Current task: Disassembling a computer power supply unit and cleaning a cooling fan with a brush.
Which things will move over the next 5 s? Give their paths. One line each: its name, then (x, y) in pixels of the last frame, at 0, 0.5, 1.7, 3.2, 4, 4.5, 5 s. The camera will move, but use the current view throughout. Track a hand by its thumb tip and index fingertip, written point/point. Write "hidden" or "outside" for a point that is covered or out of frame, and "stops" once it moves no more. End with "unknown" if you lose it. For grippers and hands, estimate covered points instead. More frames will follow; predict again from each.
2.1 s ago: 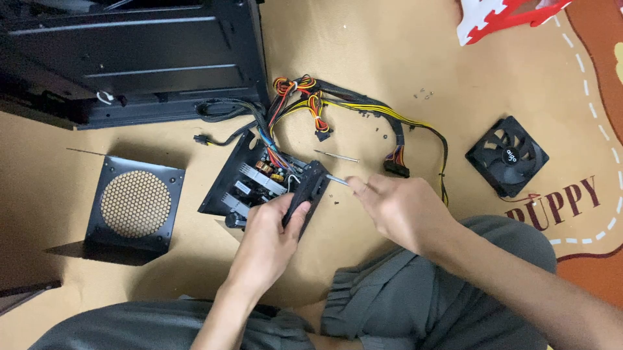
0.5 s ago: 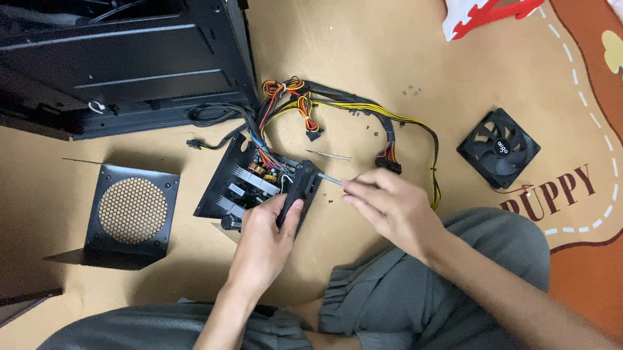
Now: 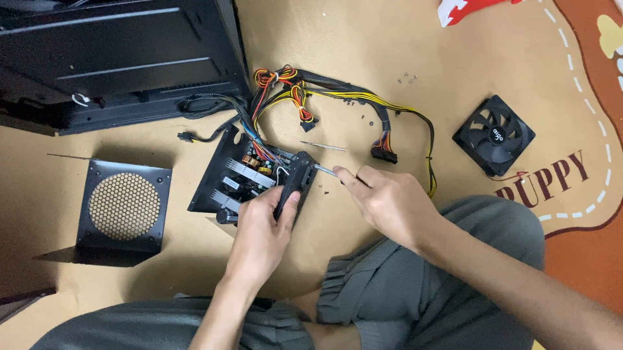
power supply circuit board with cables: (248, 176) (252, 175) (253, 176) (253, 177) (258, 184) stops
left hand: (292, 193)/(294, 218) (294, 192)/(296, 217) (296, 191)/(298, 215) (296, 191)/(299, 215) (304, 191)/(308, 211) (308, 199)/(306, 190) (310, 199)/(305, 188)
right hand: (356, 187)/(341, 173) (350, 174)/(342, 174) (357, 160)/(347, 189) (351, 181)/(360, 160) (350, 180)/(353, 174) (324, 175)/(321, 171) (336, 195)/(332, 186)

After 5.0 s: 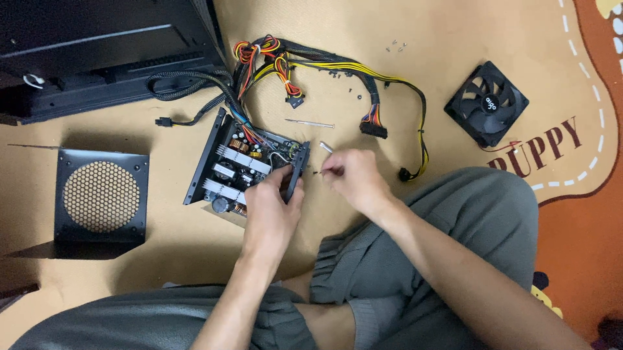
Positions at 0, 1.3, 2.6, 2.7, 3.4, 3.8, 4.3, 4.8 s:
power supply metal base casing: (245, 167) (247, 170) (244, 182) stops
black power inlet socket: (304, 159) (312, 160) (316, 170) (315, 171) stops
left hand: (299, 181)/(293, 170) (294, 208)/(295, 199) (313, 161)/(317, 164) (312, 159)/(317, 163) (325, 171)/(312, 175) (319, 197)/(310, 178) (327, 194)/(307, 183) (330, 195)/(309, 182)
right hand: (326, 175)/(322, 167) (317, 166)/(309, 149) (318, 180)/(317, 166) (322, 182)/(317, 170) (327, 196)/(316, 151) (321, 195)/(315, 162) (323, 189)/(313, 158) (325, 187)/(314, 157)

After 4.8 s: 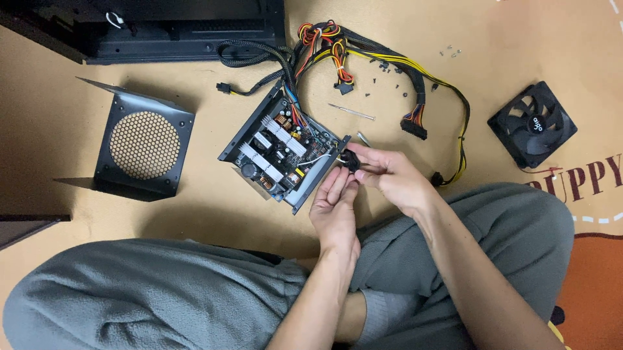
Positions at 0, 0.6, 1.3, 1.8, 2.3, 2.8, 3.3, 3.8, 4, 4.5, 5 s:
power supply circuit board with cables: (281, 150) (281, 150) (281, 150) (281, 150) (283, 148) (281, 149) (280, 150) (289, 157) stops
black power inlet socket: (349, 160) (351, 166) (343, 164) (331, 159) stops
left hand: (358, 183)/(338, 168) (355, 166)/(340, 160) (361, 200)/(333, 187) (244, 180)/(239, 183) (255, 175)/(241, 176) (256, 167)/(265, 161) (263, 172)/(258, 168) (287, 191)/(262, 176) (290, 190)/(273, 177) (306, 191)/(271, 185) (311, 186)/(268, 178)
right hand: (354, 174)/(349, 145) (357, 177)/(353, 156) (348, 172)/(344, 157) (360, 147)/(355, 139) (333, 125)/(320, 123) (320, 119)/(314, 120) (314, 107)/(320, 126) (308, 104)/(322, 129) (307, 104)/(316, 122) (310, 101)/(315, 113) (316, 85)/(308, 120)

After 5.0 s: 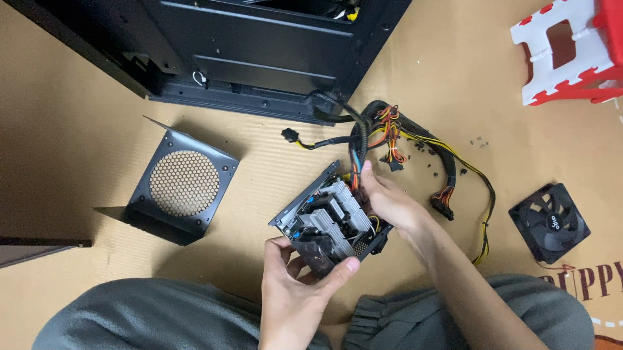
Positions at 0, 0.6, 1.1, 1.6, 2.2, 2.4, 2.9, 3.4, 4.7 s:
power supply circuit board with cables: (330, 225) (340, 219) (329, 215) (320, 212) (315, 213) (313, 211) (310, 214) (311, 215) (352, 191)
left hand: (353, 263)/(308, 244) (361, 261)/(312, 238) (339, 252)/(301, 224) (326, 246)/(291, 210) (324, 248)/(286, 215) (322, 247)/(283, 217) (323, 248)/(283, 222) (319, 245)/(285, 224) (356, 222)/(323, 173)
right hand: (364, 161)/(345, 186) (389, 165)/(375, 191) (384, 176)/(359, 181) (370, 188)/(366, 206) (373, 193)/(358, 210) (369, 199)/(357, 203) (379, 204)/(369, 203) (365, 246)/(368, 225) (361, 228)/(368, 214)

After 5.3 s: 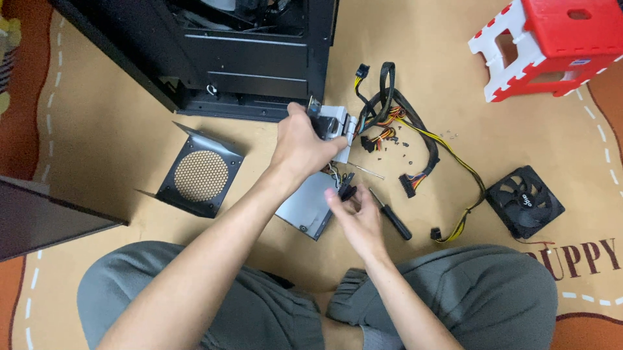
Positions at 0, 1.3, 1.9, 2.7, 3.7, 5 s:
power supply metal base casing: (310, 202) (336, 223) stops
power supply circuit board with cables: (329, 129) (311, 149) (308, 155) (319, 148) (312, 152) (322, 142)
clear plastic insulating sheet: hidden hidden (288, 166) (299, 144) (291, 144) (299, 146)
left hand: (341, 142)/(307, 116) (318, 142)/(297, 143) (294, 135)/(297, 148) (313, 171)/(292, 130) (288, 146)/(299, 133) (303, 147)/(293, 124)
right hand: (327, 193)/(361, 187) (361, 218)/(367, 180) (362, 218)/(366, 180) (349, 176)/(359, 155) (311, 140)/(306, 122) (325, 135)/(321, 114)

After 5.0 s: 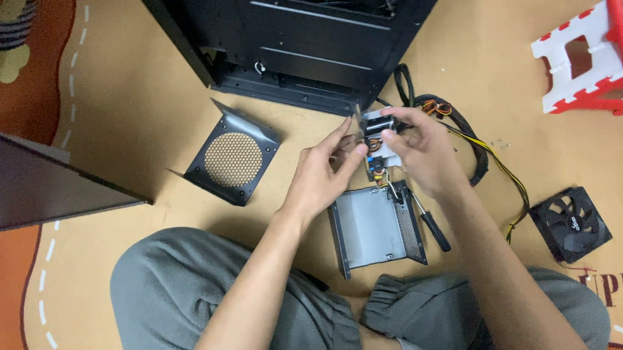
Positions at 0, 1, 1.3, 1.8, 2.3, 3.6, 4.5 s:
power supply circuit board with cables: (380, 143) (405, 144) (401, 146) (403, 148) (404, 148) (404, 154) (407, 159)
clear plastic insulating sheet: (352, 144) (342, 147) (351, 146) (347, 146) (344, 146) (357, 162) (359, 165)
left hand: (363, 147)/(349, 119) (325, 173)/(300, 140) (293, 131)/(333, 133) (306, 135)/(337, 132) (298, 142)/(326, 133) (308, 148)/(306, 157) (322, 146)/(326, 147)
right hand: (382, 135)/(380, 110) (415, 139)/(421, 113) (409, 143)/(415, 114) (410, 146)/(416, 117) (411, 146)/(418, 117) (422, 153)/(424, 126) (423, 161)/(424, 135)

